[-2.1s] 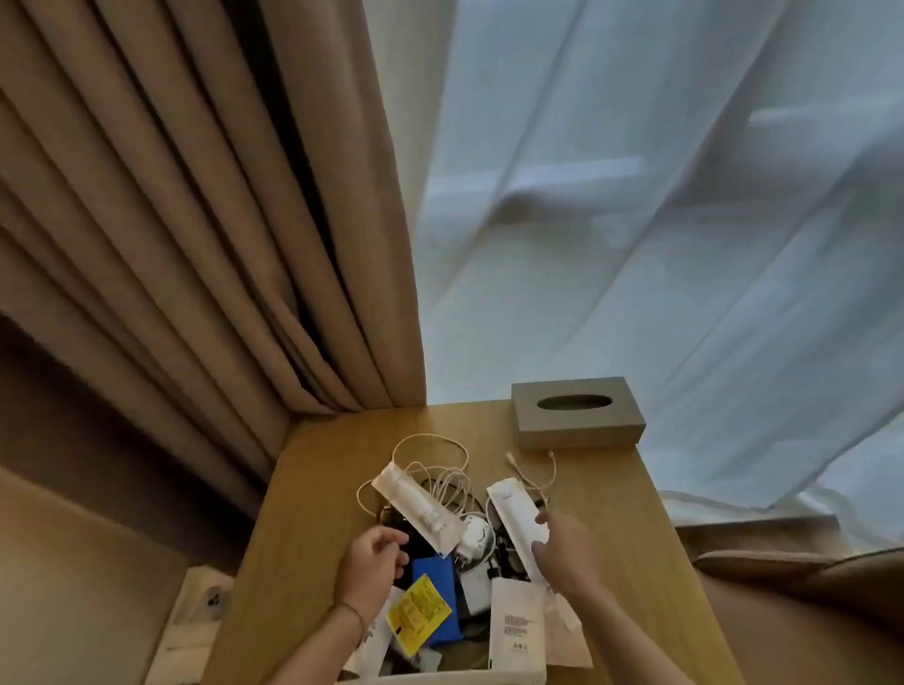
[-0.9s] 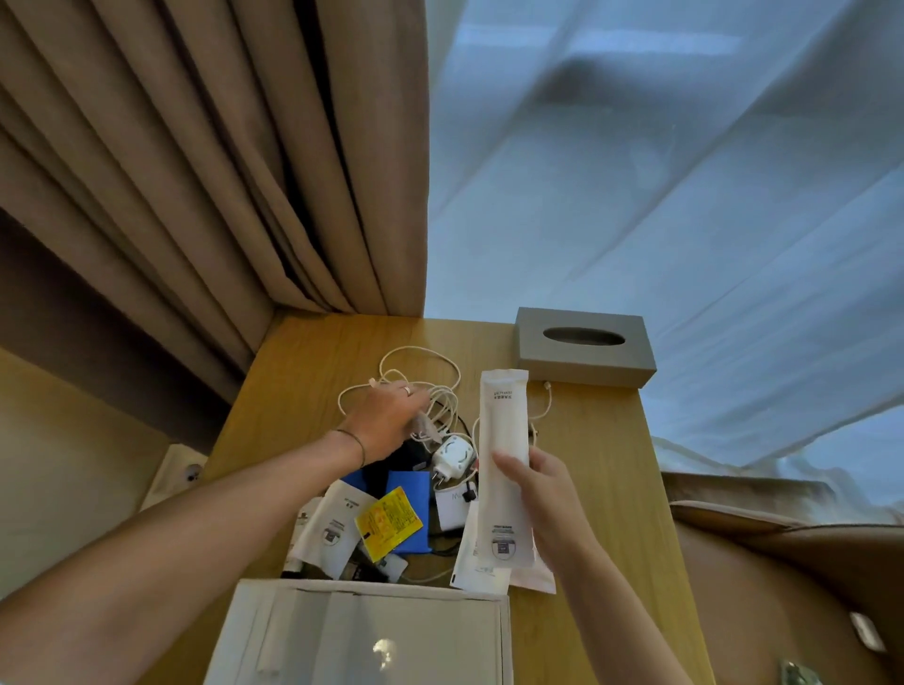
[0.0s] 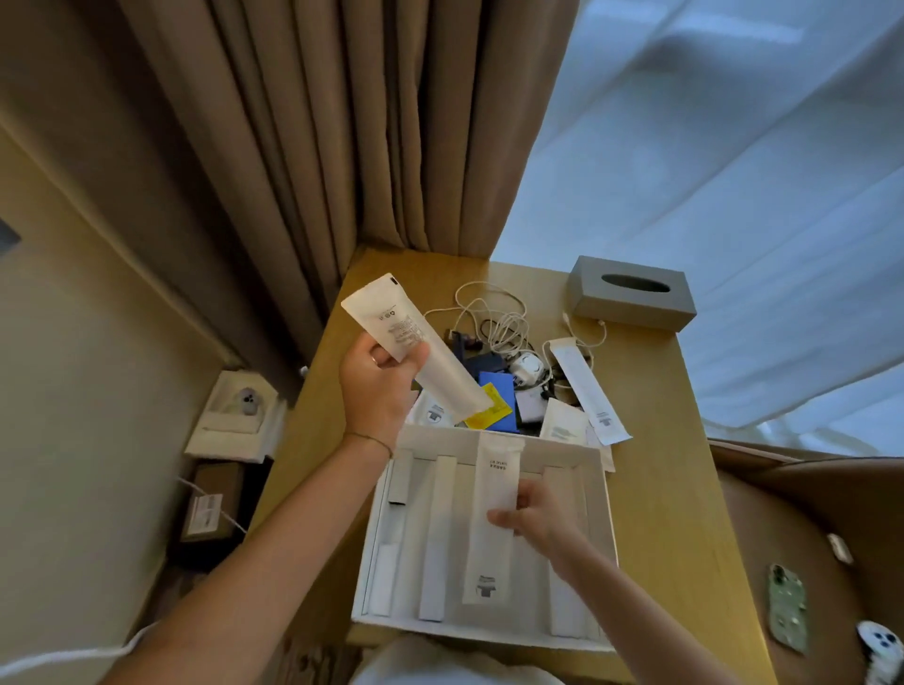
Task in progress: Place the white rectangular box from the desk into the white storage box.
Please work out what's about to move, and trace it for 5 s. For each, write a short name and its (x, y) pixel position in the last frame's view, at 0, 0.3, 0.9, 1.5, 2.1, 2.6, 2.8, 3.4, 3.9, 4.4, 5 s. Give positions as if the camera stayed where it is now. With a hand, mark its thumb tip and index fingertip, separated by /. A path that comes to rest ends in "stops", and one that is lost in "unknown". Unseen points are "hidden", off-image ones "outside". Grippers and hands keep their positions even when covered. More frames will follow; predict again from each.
long white packet: (493, 520) (475, 541) (467, 563) stops
long white packet with printed text: (417, 349) (385, 380) (462, 464) (500, 540) (499, 551) (500, 538) stops
long white translucent packet: (589, 390) (589, 390) (589, 390) (589, 390) (586, 390) (593, 384) (613, 376) (665, 389) (673, 396) (553, 505) (528, 571)
white sachet with printed text: (565, 425) (565, 425) (565, 425) (565, 425) (565, 425) (565, 425) (565, 425) (565, 435) (559, 403) (481, 408) (441, 462)
left hand: (426, 345)/(403, 323) (393, 373)/(366, 347) (466, 458)/(457, 434) (507, 517)/(499, 508) (496, 504)/(477, 517) (529, 443)/(527, 452) (550, 408)/(545, 415) (569, 431)/(540, 409) (552, 391)/(539, 403) (464, 395)/(472, 385) (426, 446)/(433, 434)
right hand: (486, 515)/(486, 497) (469, 530)/(472, 518) (517, 489)/(525, 515) (607, 430)/(597, 433) (601, 398)/(598, 386) (595, 396)/(600, 379) (610, 388)/(606, 380) (661, 383)/(656, 391) (670, 391)/(672, 382) (558, 486)/(557, 489) (526, 523)/(525, 478)

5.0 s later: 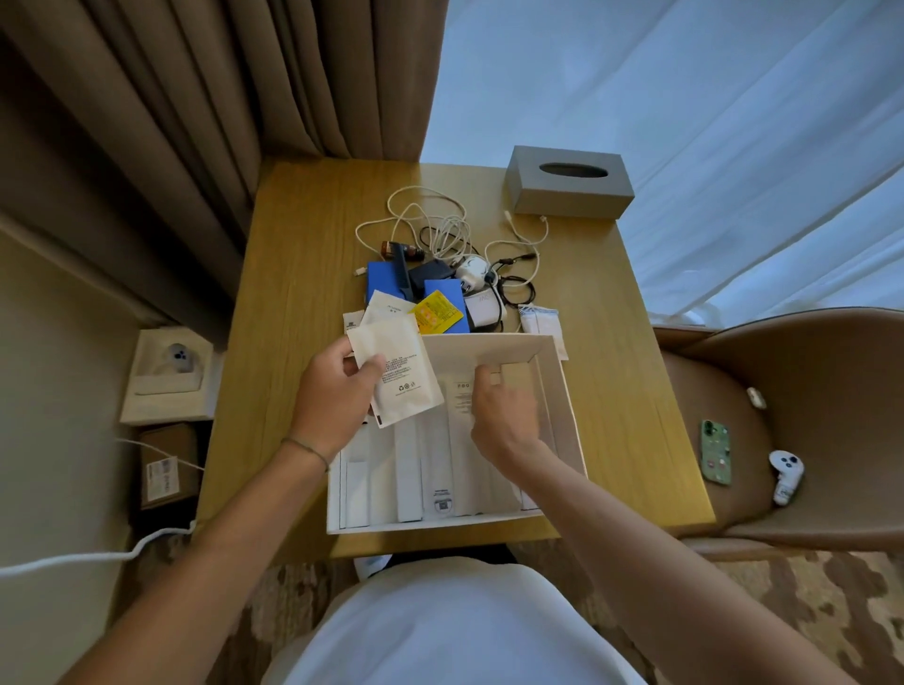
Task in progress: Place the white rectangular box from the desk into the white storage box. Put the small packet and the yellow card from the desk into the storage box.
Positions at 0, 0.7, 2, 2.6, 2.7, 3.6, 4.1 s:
long white translucent packet: (497, 459) (497, 453) (501, 441) stops
white sachet with printed text: (395, 369) (436, 413) (453, 483) stops
translucent packet with patterned edge: (544, 329) (544, 329) (538, 333) (565, 292) (567, 280) (464, 401) (450, 404)
yellow packet: (436, 314) (436, 314) (436, 314) (442, 312) (439, 315) (420, 299) (409, 353)
left hand: (377, 355)/(383, 341) (422, 406)/(427, 373) (474, 352)/(483, 350) (433, 300)/(439, 287) (436, 308)/(434, 287) (418, 291)/(416, 287) (405, 338)/(405, 322)
right hand: (490, 417)/(485, 376) (492, 424)/(486, 423) (543, 331)/(556, 313) (553, 290)/(558, 280) (555, 276)/(565, 268) (467, 407)/(465, 390) (450, 406)/(464, 406)

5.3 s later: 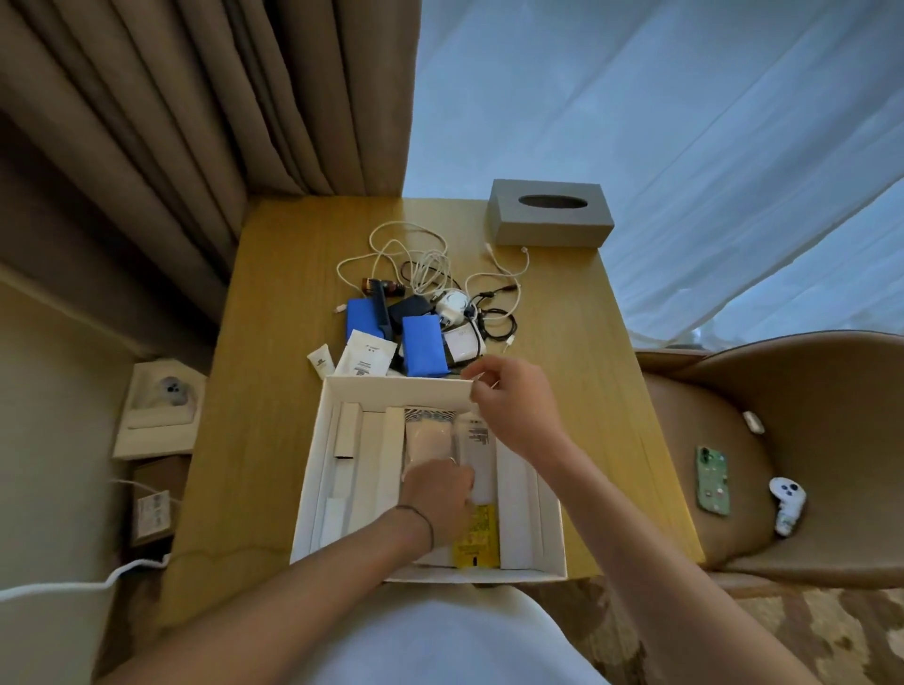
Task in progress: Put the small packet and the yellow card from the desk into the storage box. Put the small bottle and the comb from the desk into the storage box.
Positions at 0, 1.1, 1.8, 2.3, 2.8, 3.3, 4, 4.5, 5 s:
white sachet with logo: (366, 356) (350, 372) (377, 310) (440, 392) (469, 443) (463, 458) (468, 456) stops
white tube with black cap: (322, 362) (322, 362) (331, 385) (305, 363) (270, 365) (339, 445) (360, 520) (358, 511) (355, 501)
left hand: (464, 491)/(464, 487) (294, 357)/(302, 353) (318, 392)/(333, 379) (312, 373)/(307, 362) (286, 358)/(263, 318) (365, 435)/(360, 398) (372, 484)/(370, 465) (368, 484)/(372, 475) (295, 371)/(309, 365)
right hand: (479, 382)/(460, 376) (361, 372)/(333, 353) (374, 299)/(381, 284) (437, 376)/(443, 368) (493, 429)/(483, 429) (459, 426)/(460, 419) (439, 440)/(429, 392) (425, 346)/(413, 348) (369, 360)/(380, 347)

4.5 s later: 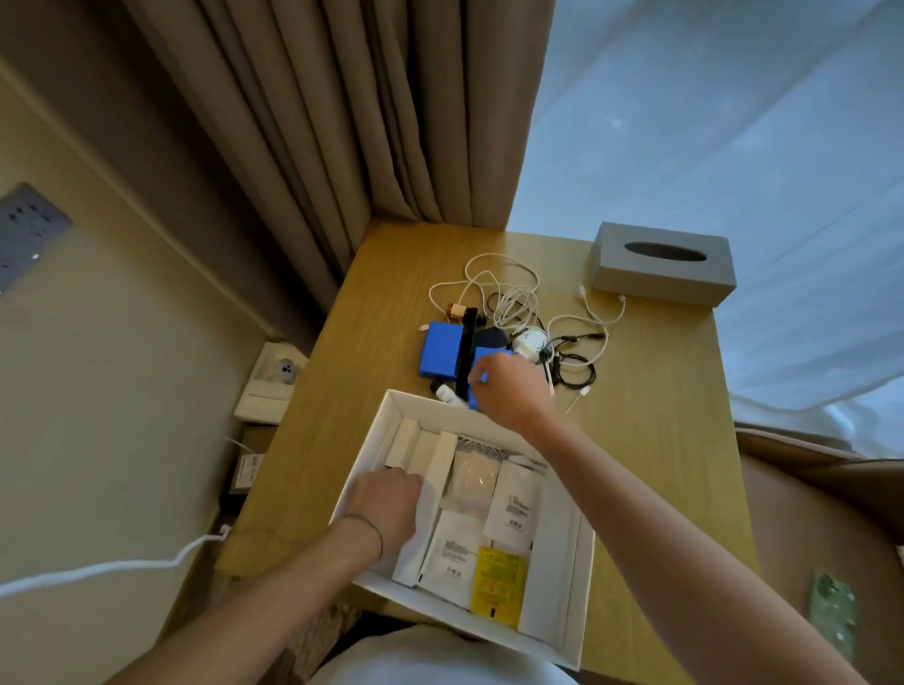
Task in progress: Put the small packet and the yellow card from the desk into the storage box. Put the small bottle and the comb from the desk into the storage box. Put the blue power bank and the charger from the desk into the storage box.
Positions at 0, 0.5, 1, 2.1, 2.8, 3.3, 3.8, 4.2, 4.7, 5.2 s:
white tube with black cap: (449, 395) (447, 394) (436, 384) (451, 334) (412, 434) (389, 546) (379, 545) stops
small brown bottle: (462, 312) (462, 312) (462, 312) (466, 306) (390, 330) (347, 369) (417, 431) (427, 441) (423, 449) (419, 458)
left hand: (406, 497)/(413, 490) (361, 378)/(374, 374) (359, 351)/(368, 350) (459, 304)/(454, 303) (396, 331)/(394, 308) (361, 377)/(351, 340) (422, 443)/(430, 406) (429, 447)/(433, 422) (426, 457)/(430, 428) (433, 426)/(441, 431)
right hand: (485, 378)/(475, 378) (436, 380)/(449, 370) (429, 374)/(441, 371) (456, 315)/(464, 334) (380, 446)/(396, 425) (391, 547)/(379, 531) (406, 551)/(391, 540) (456, 514)/(434, 507) (543, 388)/(524, 382) (492, 363)/(490, 341)

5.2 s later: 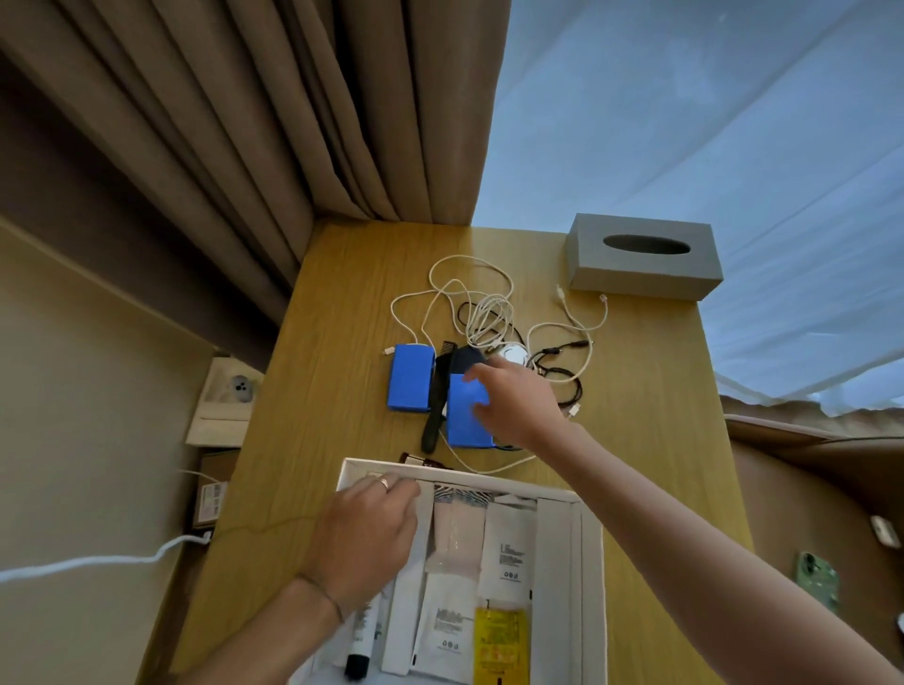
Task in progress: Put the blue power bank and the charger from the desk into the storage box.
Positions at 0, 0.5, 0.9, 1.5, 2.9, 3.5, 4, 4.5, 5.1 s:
blue power bank with black cable: (469, 411) (464, 411) (466, 398) (520, 424) (480, 656) (484, 645) (476, 642) (475, 641) (480, 651)
left hand: (411, 500)/(420, 501) (405, 381)/(416, 375) (447, 363)/(441, 355) (487, 400)/(486, 374) (465, 538)/(468, 555) (449, 589)/(472, 592) (435, 605)/(429, 605) (421, 609)/(426, 602) (416, 612)/(418, 604)
right hand: (472, 402)/(467, 375) (439, 408)/(474, 341) (454, 417)/(482, 337) (534, 417)/(586, 365) (490, 643)/(493, 616) (509, 628)/(511, 561) (507, 628)/(495, 578) (494, 616)/(485, 597) (496, 600)/(481, 586)

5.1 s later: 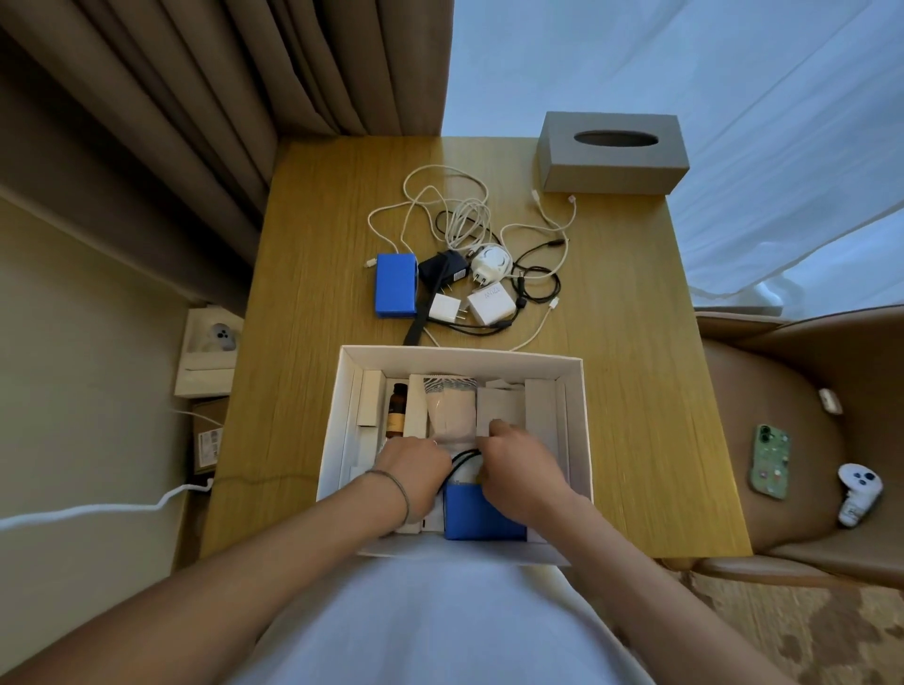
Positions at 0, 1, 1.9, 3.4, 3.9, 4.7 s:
blue power bank with black cable: (397, 284) (399, 282) (340, 242) (467, 419) (472, 437) (467, 443)
left hand: (424, 477)/(425, 473) (410, 275)/(384, 247) (369, 224)/(314, 202) (436, 337)/(435, 369) (433, 382)/(459, 392) (432, 398)/(444, 405)
right hand: (495, 458)/(480, 451) (470, 283)/(450, 275) (411, 288)/(392, 288) (482, 411)/(485, 384) (488, 428)/(498, 413) (462, 455)/(459, 460)

